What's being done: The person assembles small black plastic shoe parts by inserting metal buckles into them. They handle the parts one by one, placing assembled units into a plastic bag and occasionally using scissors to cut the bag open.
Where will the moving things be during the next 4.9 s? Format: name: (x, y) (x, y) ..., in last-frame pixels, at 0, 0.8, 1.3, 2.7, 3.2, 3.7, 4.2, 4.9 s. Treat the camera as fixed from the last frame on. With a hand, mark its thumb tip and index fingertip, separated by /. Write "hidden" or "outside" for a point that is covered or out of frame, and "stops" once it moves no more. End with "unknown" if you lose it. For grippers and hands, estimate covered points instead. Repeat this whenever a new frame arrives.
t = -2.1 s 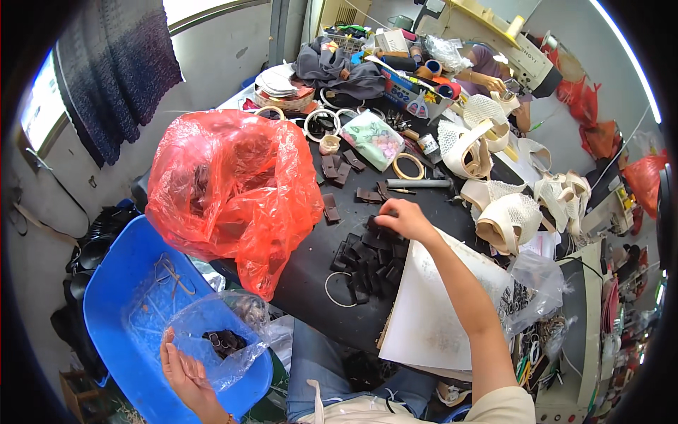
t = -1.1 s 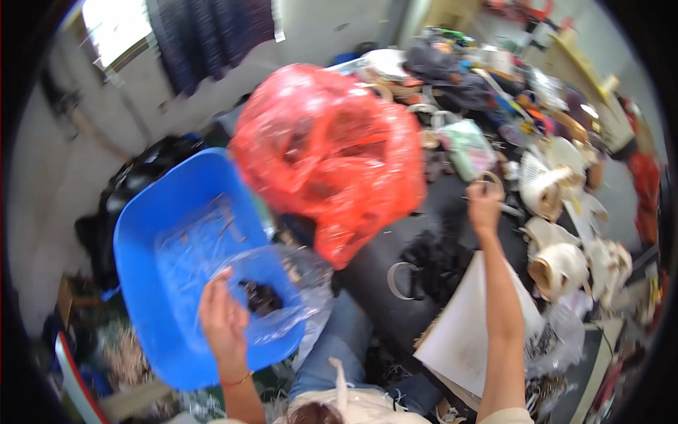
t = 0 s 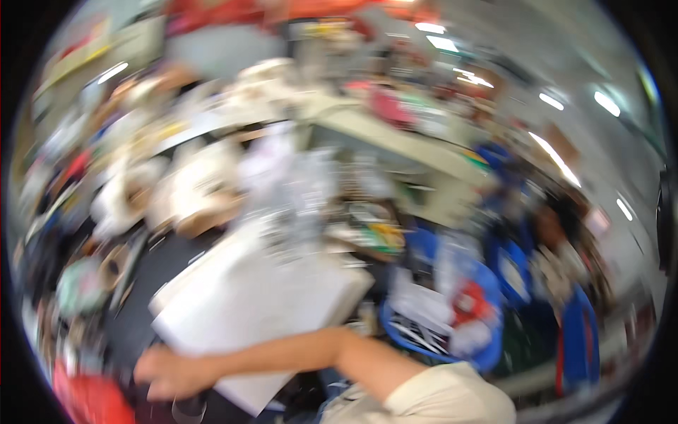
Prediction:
pile of black strap pieces: (173, 376) (173, 376) (173, 376) (173, 376) (173, 376) (155, 377) (214, 300) (241, 299)
right hand: (156, 394)/(144, 380) (104, 339)/(96, 327) (117, 382)/(107, 373) (200, 368)/(155, 338) (170, 338)/(157, 309) (153, 368)/(148, 357) (195, 283)/(195, 274) (303, 248)/(299, 228)

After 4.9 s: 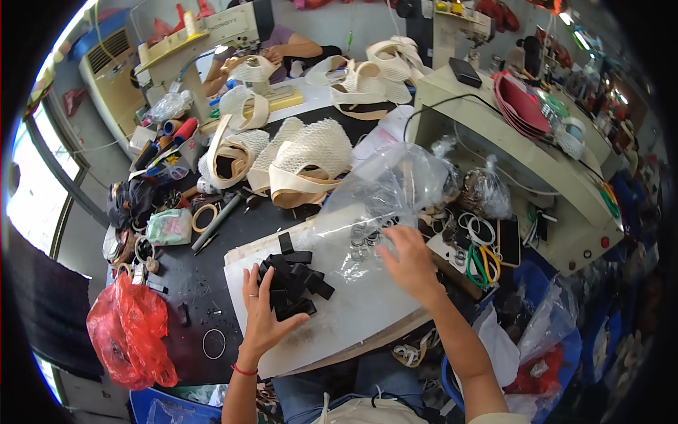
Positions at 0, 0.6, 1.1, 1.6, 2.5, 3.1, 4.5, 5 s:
clear plastic bag of metal buckles: (383, 207) (378, 200) (532, 173) (588, 328) (556, 335) (561, 332) (557, 324) (557, 324)
left hand: (305, 314)/(273, 268) (188, 316)/(180, 306) (194, 282)/(189, 270) (260, 260)/(256, 235) (319, 283)/(320, 259) (395, 359)/(418, 345) outside (357, 337)/(359, 323)
right hand: (382, 253)/(386, 229) (394, 206)/(396, 204) (612, 133)/(605, 144) (623, 301)/(619, 304) (577, 360)/(576, 361) (552, 341)/(556, 335) (476, 281)/(479, 273) (483, 302)/(487, 294)

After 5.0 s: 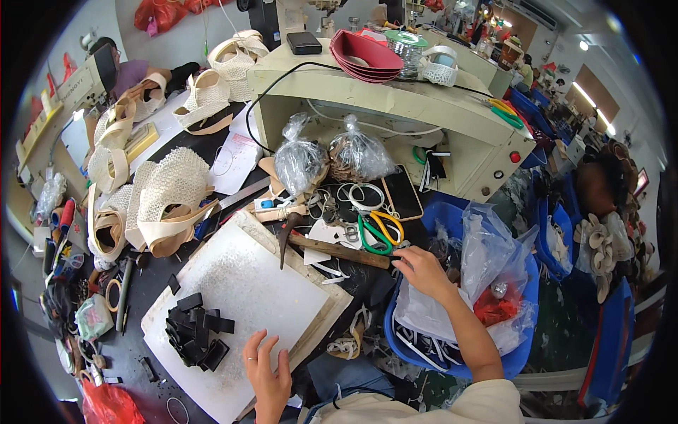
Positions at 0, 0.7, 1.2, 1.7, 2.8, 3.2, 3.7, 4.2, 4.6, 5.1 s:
clear plastic bag of metal buckles: (492, 258) (492, 258) (492, 258) (492, 258) (492, 258) (500, 256) (515, 272) (500, 225) (267, 120) (218, 249)
white sheet: (424, 308) (424, 308) (424, 308) (424, 308) (551, 310) (541, 320) (518, 269) (504, 208) (257, 119) (214, 247)
left hand: (281, 353)/(274, 340) (286, 351)/(282, 342) (287, 353)/(285, 345) (284, 350)/(280, 341) (269, 349)/(266, 339) (270, 350)/(267, 340) (272, 349)/(270, 339) (286, 347)/(283, 337) (247, 343)/(239, 332) (242, 291)/(240, 281)
right hand: (397, 264)/(398, 254) (369, 225)/(368, 218) (347, 186)/(344, 167) (359, 186)/(351, 167) (495, 287)/(520, 274) (480, 283)/(488, 278) (518, 302)/(518, 293) (523, 260)/(521, 250) (325, 175)/(325, 166) (287, 242)/(281, 216)

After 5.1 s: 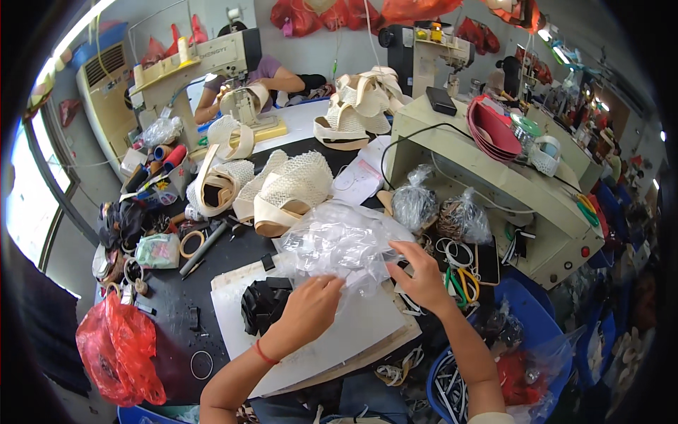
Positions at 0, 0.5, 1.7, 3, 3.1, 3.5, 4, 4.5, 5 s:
clear plastic bag of metal buckles: (341, 249) (338, 240) (341, 206) (326, 229) (320, 226) (351, 222) (355, 198) stops
white sheet: (339, 246) (343, 238) (347, 133) (574, 373) stops
handful of metal buckles: hidden hidden hidden hidden hidden (319, 210) (343, 295) (338, 301) (338, 301)
left hand: (335, 291)/(338, 282) (319, 269)/(326, 241) (346, 248)/(342, 231) (353, 221)/(337, 207) (339, 210)/(327, 200) (332, 205)/(328, 202) (353, 305)/(348, 285) (327, 315)/(326, 294) (325, 375)/(322, 361)
right hand: (392, 266)/(395, 243) (361, 286)/(358, 263) (384, 127)/(389, 114) (538, 380)/(538, 378) (530, 358)/(530, 355) (378, 323)/(375, 306) (331, 239)/(334, 225) (368, 297)/(366, 288) (368, 300)/(364, 293)

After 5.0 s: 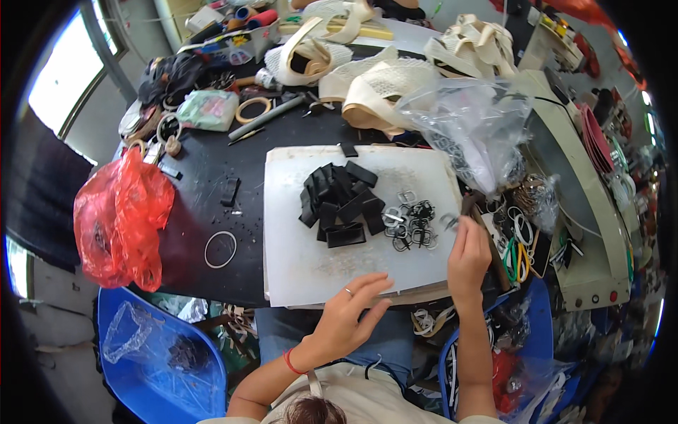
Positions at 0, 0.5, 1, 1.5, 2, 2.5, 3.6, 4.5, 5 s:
metal buckle: (449, 222) (350, 301) (336, 292) (336, 288) (342, 316) (350, 311) (346, 317) (341, 318) (336, 313)
black strap piece: (230, 191) (230, 191) (230, 191) (222, 184) (344, 298) (344, 309) (346, 317) (342, 319) (338, 313)
left hand: (385, 302)/(390, 283) (346, 295)/(351, 296) (329, 282)/(338, 289) (223, 195)/(220, 190) (334, 300)/(341, 286) (345, 319)/(347, 298) (343, 323)/(346, 312) (335, 325)/(340, 307) (326, 316)/(329, 298)
right hand: (456, 232)/(456, 223) (361, 300)/(356, 290) (342, 297)/(336, 276) (352, 294)/(349, 281) (362, 320)/(353, 310) (363, 318)/(357, 307) (357, 315)/(350, 309) (349, 319)/(351, 310) (342, 320)/(340, 298)

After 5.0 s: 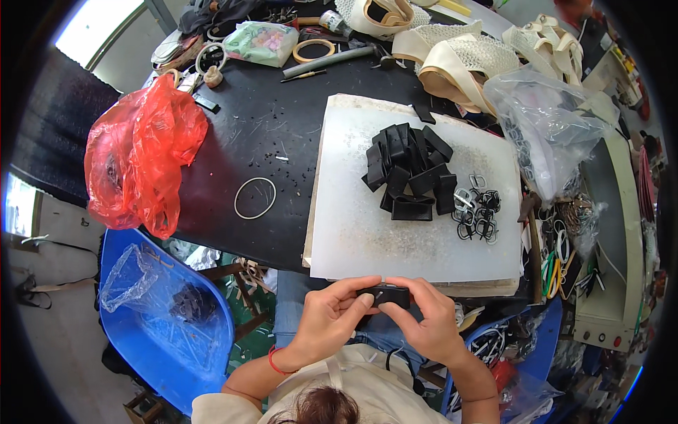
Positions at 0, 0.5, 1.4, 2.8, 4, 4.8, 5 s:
metal buckle: (382, 297) (383, 300) (256, 182) (256, 182) (256, 182) hidden hidden
black strap piece: (383, 297) (388, 300) (260, 183) (260, 183) (260, 183) hidden hidden
metal buckle: hidden hidden (460, 212) (440, 255) (419, 280) (404, 281) hidden
black strap piece: (412, 210) (412, 210) (412, 210) (411, 202) (418, 272) (406, 279) (411, 289)
left hand: (367, 297)/(374, 276) (364, 296)/(374, 283) (252, 187)/(245, 168) (406, 221)/(419, 206) (416, 289)/(418, 260) (388, 272)/(397, 264) (383, 272)/(386, 257)
right hand: (386, 305)/(390, 281) (389, 314)/(393, 278) (462, 223)/(473, 208) (440, 268)/(446, 245) (430, 277)/(442, 252) (420, 291)/(418, 272) (425, 310)/(429, 294)

